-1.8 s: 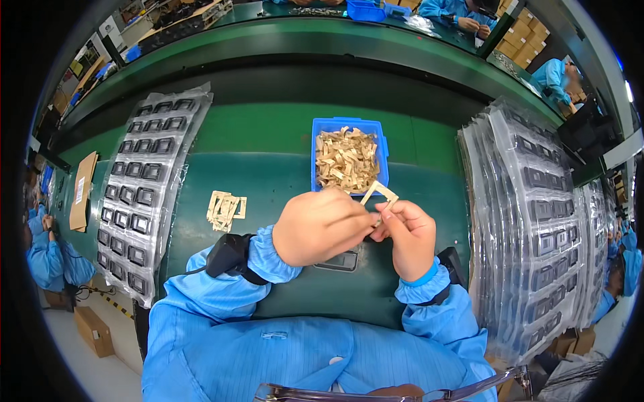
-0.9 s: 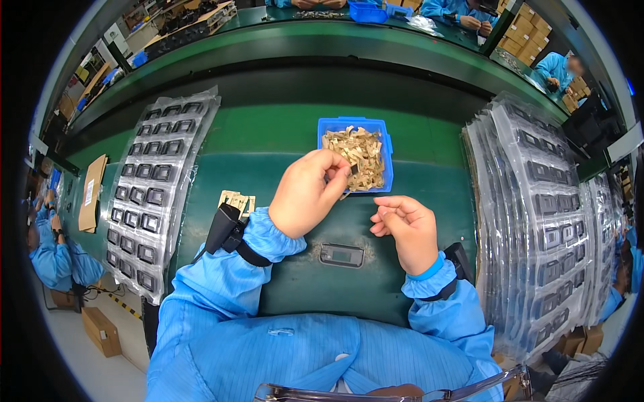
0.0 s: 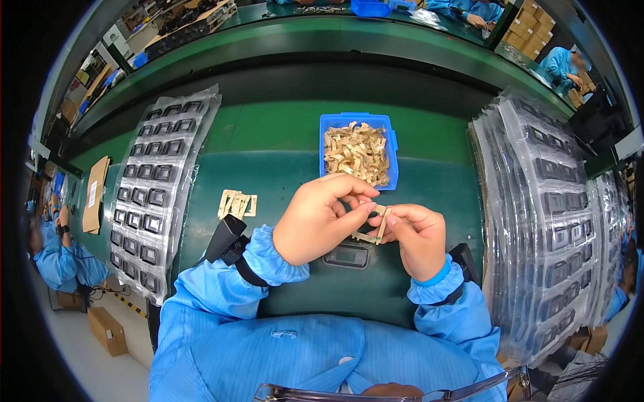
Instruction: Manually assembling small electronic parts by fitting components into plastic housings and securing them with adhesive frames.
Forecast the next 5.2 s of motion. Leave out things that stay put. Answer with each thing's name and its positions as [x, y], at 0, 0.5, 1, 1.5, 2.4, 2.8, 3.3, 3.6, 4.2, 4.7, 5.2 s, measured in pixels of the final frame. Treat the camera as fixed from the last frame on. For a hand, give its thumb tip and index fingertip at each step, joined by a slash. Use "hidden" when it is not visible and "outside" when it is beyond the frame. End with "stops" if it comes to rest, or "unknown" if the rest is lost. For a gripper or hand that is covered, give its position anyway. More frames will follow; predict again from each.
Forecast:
tan paper-backed adhesive frame: [372, 224] [318, 198] [292, 191] stops
tan paper-backed adhesive frame: hidden hidden [239, 206] [278, 208] [379, 211] [385, 221] [386, 214] [388, 214] [380, 209] [393, 201] [378, 204]
left hand: [366, 209]/[371, 188] [318, 181]/[319, 168] [242, 219]/[236, 209] [276, 200]/[280, 190] [373, 205]/[380, 190] [374, 220]/[382, 206] [371, 226]/[379, 212] [370, 227]/[380, 212] [347, 167]/[349, 162] [363, 220]/[377, 206] [371, 215]/[372, 208]
right hand: [388, 216]/[377, 212] [387, 213]/[381, 202] [376, 217]/[371, 213] [371, 220]/[366, 215] [390, 215]/[382, 212] [390, 215]/[382, 212] [383, 218]/[380, 215] [383, 219]/[381, 215] [395, 209]/[387, 206] [406, 200]/[395, 200] [385, 219]/[387, 203]

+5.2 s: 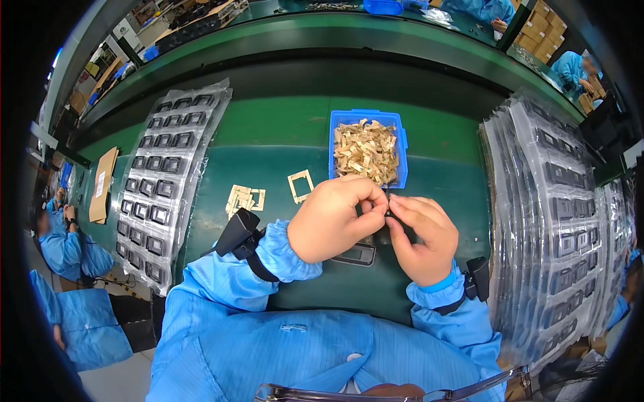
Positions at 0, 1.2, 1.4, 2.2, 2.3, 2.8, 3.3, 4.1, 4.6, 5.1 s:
tan paper-backed adhesive frame: [387, 203] [382, 215] [377, 221] [430, 174] [427, 176] [381, 236] [355, 249] stops
left hand: [380, 214]/[380, 206] [364, 220]/[372, 213] [358, 224]/[371, 214] [372, 203]/[383, 195] [372, 172]/[382, 163] [342, 242]/[346, 216] [338, 269]/[347, 243] [340, 266]/[339, 258] [340, 263]/[347, 241] [348, 244]/[349, 221]
right hand: [394, 218]/[396, 202] [396, 227]/[395, 210] [397, 232]/[389, 218] [435, 192]/[443, 183] [432, 194]/[440, 185] [390, 249]/[399, 233] [368, 266]/[374, 248] [369, 262]/[373, 240] [370, 260]/[368, 248] [372, 239]/[374, 225]

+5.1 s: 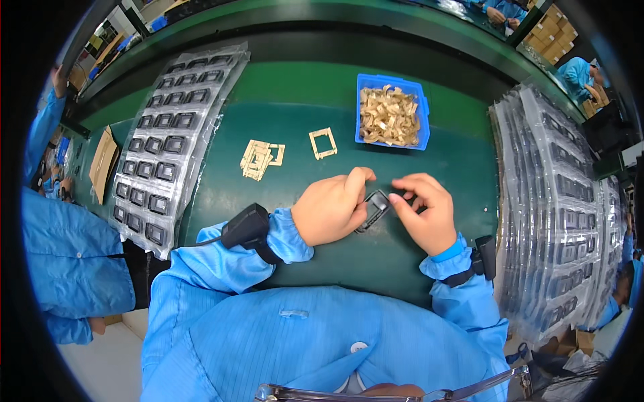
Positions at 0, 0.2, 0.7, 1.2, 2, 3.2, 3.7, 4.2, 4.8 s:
tan paper-backed adhesive frame: [373, 210] [396, 181] [407, 147] [409, 151] [416, 167] [417, 166] [410, 160] [413, 157] [406, 152]
black plastic housing: [372, 211] [396, 183] [405, 151] [409, 155] [416, 168] [418, 167] [411, 162] [412, 158] [408, 156]
left hand: [366, 204]/[370, 180] [392, 165]/[398, 142] [391, 140]/[391, 126] [393, 141]/[394, 138] [410, 168]/[417, 153] [407, 159]/[400, 154] [400, 154]/[395, 149] [401, 170]/[412, 155] [393, 155]/[398, 147]
right hand: [390, 200]/[393, 186] [407, 166]/[403, 157] [414, 162]/[415, 148] [404, 178]/[413, 154] [417, 171]/[420, 162] [417, 170]/[419, 154] [424, 165]/[421, 154] [403, 189]/[415, 154] [406, 188]/[414, 158]

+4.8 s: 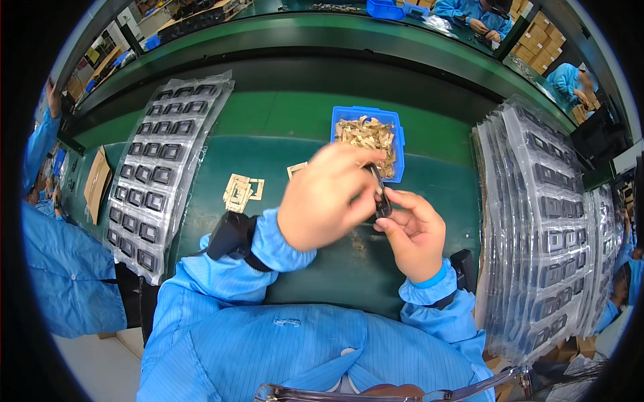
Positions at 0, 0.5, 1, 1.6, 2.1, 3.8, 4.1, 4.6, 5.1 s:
black plastic housing: [378, 192] [391, 201] [395, 213] [388, 224] [390, 215] hidden hidden hidden hidden
black plastic housing: hidden hidden hidden hidden hidden hidden hidden [576, 100] [333, 230]
left hand: [365, 190]/[368, 184] [346, 160]/[357, 151] [380, 213]/[387, 198] [382, 220]/[380, 209] [380, 209]/[367, 207] [397, 267]/[398, 262] [403, 268]/[404, 262] [336, 220]/[337, 213] [245, 189]/[235, 177]
right hand: [380, 222]/[386, 192] [394, 206]/[399, 191] [390, 218]/[392, 203] [406, 205]/[390, 204] [391, 211]/[392, 187] [537, 128]/[554, 135] [543, 133]/[552, 132] [561, 101]/[571, 93] [336, 241]/[339, 226]

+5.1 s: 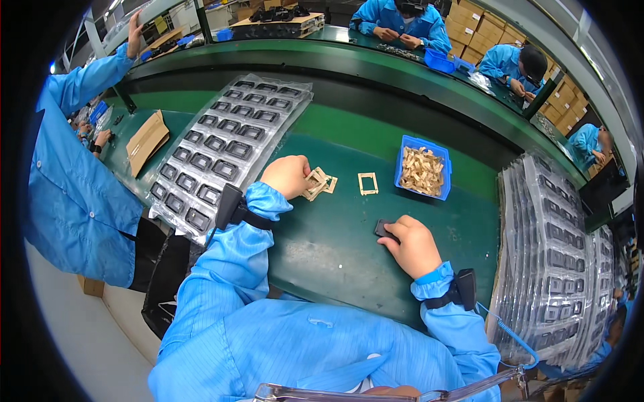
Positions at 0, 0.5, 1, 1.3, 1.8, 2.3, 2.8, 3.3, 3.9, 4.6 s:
black plastic housing: [386, 230] [399, 235] [399, 235] [399, 235] [399, 235] [399, 235] [399, 235] [399, 235] [399, 235] [385, 244]
tan paper-backed adhesive frame: [315, 183] [391, 201] [435, 200] [430, 213] [432, 205] [446, 201] [440, 200] [444, 199] [401, 223] [412, 238]
left hand: [310, 186]/[302, 174] [385, 199]/[389, 187] [435, 199]/[445, 190] [428, 209]/[432, 202] [416, 165]/[416, 159] [424, 211]/[432, 203] [432, 204]/[432, 198] [422, 172]/[428, 166] [388, 224]/[400, 218] [377, 253]/[393, 234]
right hand: [384, 241]/[390, 230] [407, 207]/[407, 193] [444, 193]/[434, 194] [436, 205]/[432, 206] [444, 201]/[439, 205] [459, 200]/[453, 201] [438, 207]/[442, 195] [450, 204]/[451, 197] [412, 243]/[413, 232] [412, 250]/[423, 232]

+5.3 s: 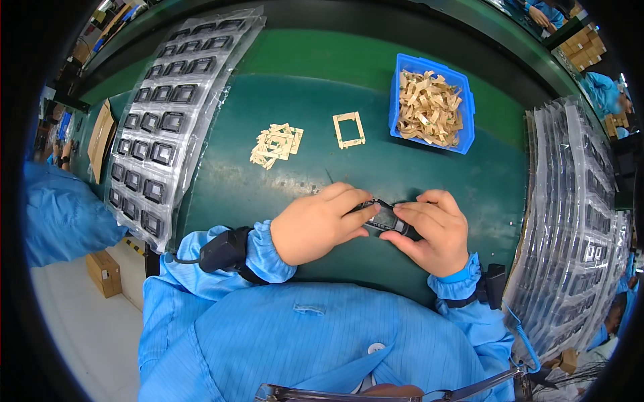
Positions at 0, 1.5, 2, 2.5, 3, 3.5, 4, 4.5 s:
black plastic housing: [384, 218] [382, 211] [392, 208] [420, 177] [456, 155] [466, 147] [468, 143] [473, 152]
tan paper-backed adhesive frame: [386, 215] [382, 211] [391, 205] [419, 173] [456, 148] [467, 144] [468, 142] [471, 152]
left hand: [360, 238]/[377, 211] [368, 213]/[386, 189] [376, 204]/[390, 179] [410, 160]/[419, 137] [453, 143]/[454, 130] [451, 129]/[449, 114] [456, 129]/[454, 121] [447, 116]/[458, 97]
right hand: [388, 235]/[401, 211] [403, 216]/[398, 205] [394, 209]/[406, 192] [442, 158]/[441, 143] [473, 152]/[470, 145] [459, 173]/[471, 161] [460, 173]/[473, 155] [490, 162]/[483, 144]

